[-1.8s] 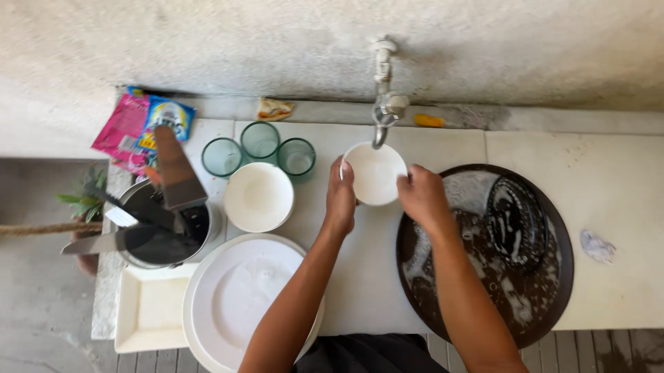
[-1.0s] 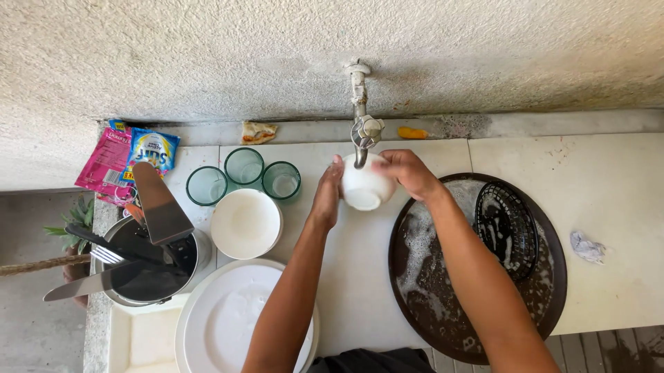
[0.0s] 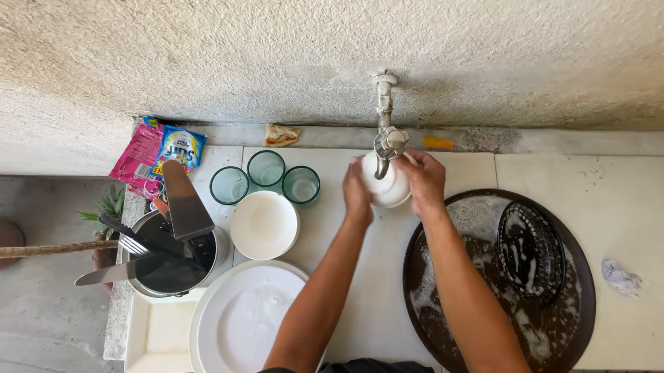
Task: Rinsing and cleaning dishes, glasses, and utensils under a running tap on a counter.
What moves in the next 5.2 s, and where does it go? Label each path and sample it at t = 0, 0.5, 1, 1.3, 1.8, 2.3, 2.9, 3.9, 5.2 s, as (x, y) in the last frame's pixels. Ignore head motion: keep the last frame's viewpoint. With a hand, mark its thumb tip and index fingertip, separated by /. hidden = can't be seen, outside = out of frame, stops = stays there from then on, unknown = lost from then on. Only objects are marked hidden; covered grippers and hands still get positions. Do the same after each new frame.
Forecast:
small white bowl: (387, 180) (380, 167) (375, 179) (381, 176) (372, 175) (376, 176) (381, 192) (372, 179) (368, 178)
left hand: (353, 162)/(369, 160) (353, 150)/(364, 152) (349, 154)/(358, 156) (355, 156)/(364, 158) (349, 157)/(355, 160) (349, 157)/(355, 158) (354, 159)/(369, 164) (338, 163)/(362, 160) (347, 156)/(360, 160)
right hand: (397, 157)/(403, 151) (384, 207)/(362, 191) (380, 224)/(356, 199) (367, 231)/(351, 181) (374, 225)/(355, 196) (375, 228)/(352, 192) (393, 154)/(391, 171) (383, 166)/(382, 160) (396, 210)/(375, 172)

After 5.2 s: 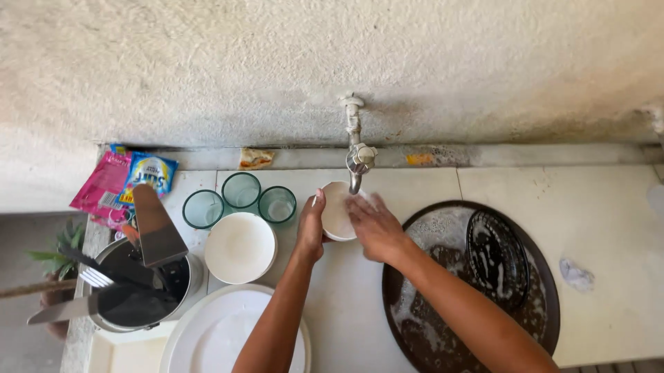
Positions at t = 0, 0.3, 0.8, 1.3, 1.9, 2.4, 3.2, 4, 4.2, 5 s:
small white bowl: (340, 210) (338, 211) (345, 209) (352, 213) (353, 210) (345, 251) (334, 275) (325, 269) stops
white ceramic bowl: (240, 248) (240, 248) (240, 248) (240, 248) (240, 248) (240, 248) (240, 248) (240, 248) (239, 261) (364, 226)
left hand: (318, 191)/(331, 193) (312, 194)/(323, 192) (322, 191)/(338, 189) (325, 188)/(340, 193) (320, 187)/(331, 202) (323, 258)/(305, 246) (300, 291)/(291, 271) (188, 352)/(198, 351) (233, 311)/(236, 320) (349, 223)/(342, 214)
right hand: (370, 240)/(347, 205) (365, 232)/(341, 202) (376, 236)/(352, 201) (364, 184)/(364, 202) (369, 190)/(349, 192) (352, 261)/(333, 226) (346, 274)/(344, 256) (303, 256)/(315, 235) (261, 257)/(275, 253) (385, 231)/(383, 233)

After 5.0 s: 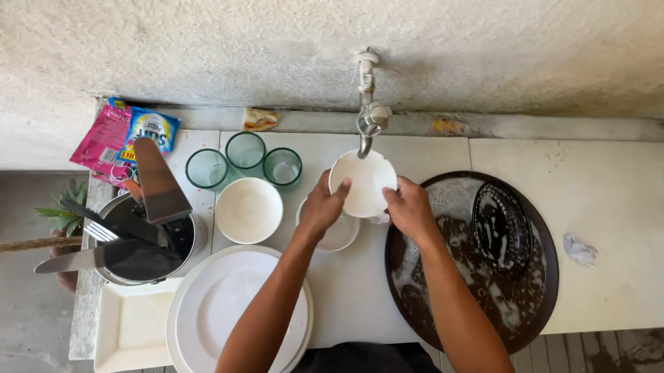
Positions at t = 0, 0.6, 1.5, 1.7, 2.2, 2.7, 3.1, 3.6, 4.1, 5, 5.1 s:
white ceramic bowl: (363, 183) (350, 161) (370, 169) (349, 160) (374, 165) (365, 155) (365, 158) (364, 147) (363, 157) stops
left hand: (348, 180)/(342, 171) (335, 146)/(333, 147) (347, 137)/(360, 144) (329, 142)/(341, 145) (339, 131)/(349, 157) (343, 135)/(346, 132) (340, 138)/(346, 134) (349, 154)/(350, 141) (342, 141)/(345, 143) (331, 134)/(348, 140) (330, 132)/(348, 136)
right hand: (384, 190)/(382, 192) (371, 173)/(367, 179) (395, 139)/(385, 143) (369, 153)/(385, 132) (398, 141)/(384, 142) (339, 210)/(340, 158) (373, 190)/(358, 150) (368, 186)/(351, 172) (374, 192)/(363, 163) (389, 140)/(376, 142) (391, 140)/(379, 141)

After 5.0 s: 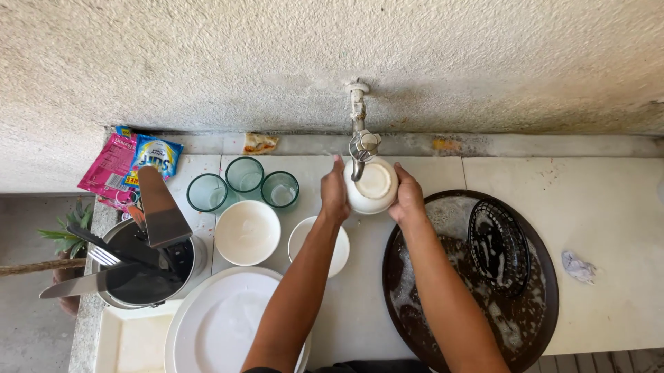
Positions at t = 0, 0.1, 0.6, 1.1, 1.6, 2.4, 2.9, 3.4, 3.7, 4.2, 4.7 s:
small white bowl: (320, 247) (320, 247) (320, 247) (320, 247) (320, 247) (320, 247) (320, 247) (320, 247) (320, 247) (354, 250) (381, 176)
white ceramic bowl: (371, 185) (371, 183) (376, 183) (370, 187) (367, 182) (380, 198) (382, 181) (366, 190) (367, 215) (412, 215) (444, 214)
left hand: (338, 159)/(355, 165) (337, 158)/(355, 161) (354, 166)/(356, 162) (346, 168)/(357, 162) (343, 162)/(356, 160) (360, 159)/(363, 179) (359, 163)/(364, 157) (340, 161)/(345, 168) (327, 202)/(323, 205) (341, 226)/(346, 206) (368, 184)/(365, 162)
right hand: (395, 164)/(383, 166) (398, 165)/(386, 165) (372, 222)/(364, 188) (379, 223)/(370, 182) (367, 229)/(346, 197) (397, 194)/(393, 188) (365, 220)/(367, 175) (376, 219)/(369, 196) (388, 244)/(379, 221) (409, 248)/(411, 228) (436, 246)/(440, 233)

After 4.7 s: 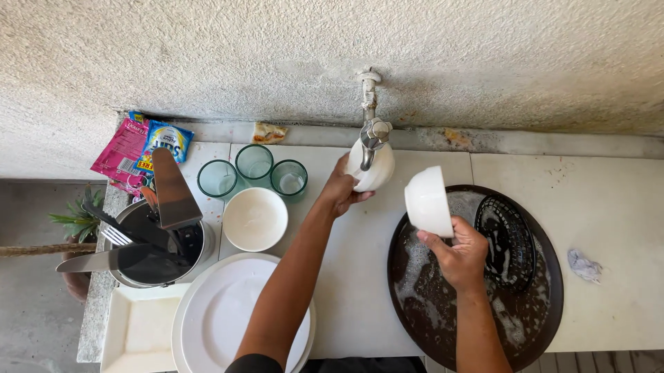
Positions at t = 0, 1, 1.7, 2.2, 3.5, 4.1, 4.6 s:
small white bowl: (370, 166) (335, 222) (327, 246) hidden (325, 287) hidden hidden
white ceramic bowl: (428, 202) (368, 210) (364, 240) (358, 273) (355, 297) stops
green drinking glass: (288, 179) (288, 179) (288, 179) (288, 179) (319, 188) (323, 178) (323, 178)
small printed shot glass: (289, 183) (289, 183) (289, 183) (289, 183) (322, 198) (355, 188) (361, 182)
left hand: (360, 175)/(358, 154) (326, 200)/(337, 193) (319, 224)/(342, 216) (336, 272)/(328, 250) (311, 202)/(311, 193) (320, 193)/(324, 183) (373, 187)/(354, 165)
right hand: (421, 234)/(426, 221) (376, 242)/(361, 238) (377, 225)/(373, 210) (373, 262)/(369, 242) (342, 220)/(322, 202) (362, 193)/(358, 184) (366, 184)/(364, 175)

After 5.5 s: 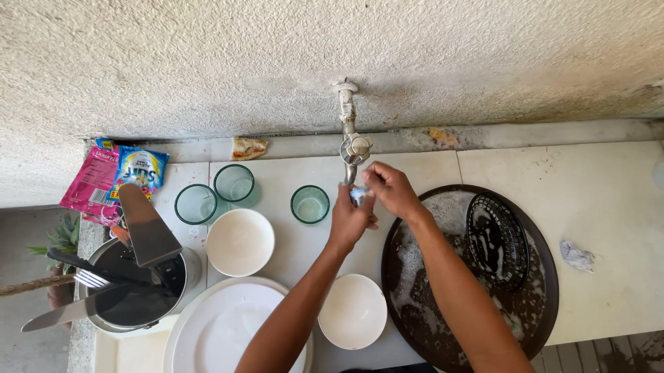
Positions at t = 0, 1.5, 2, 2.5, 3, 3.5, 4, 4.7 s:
green drinking glass: (309, 205) (309, 205) (309, 205) (309, 205) (309, 205) (309, 205) (319, 199) (340, 193)
small printed shot glass: (359, 195) (345, 184) (350, 192) (349, 199) (350, 195) (351, 211) (292, 236) (325, 264)
left hand: (377, 199)/(363, 186) (337, 184)/(331, 164) (360, 207)/(347, 180) (343, 201)/(350, 172) (343, 200)/(348, 174) (372, 216)/(359, 204) (310, 242)/(289, 247) (321, 282)/(325, 254)
right hand: (362, 180)/(363, 184) (346, 196)/(349, 172) (355, 196)/(353, 194) (350, 216)/(338, 192) (353, 203)/(342, 191) (365, 186)/(358, 202) (322, 217)/(326, 212) (340, 207)/(347, 207)

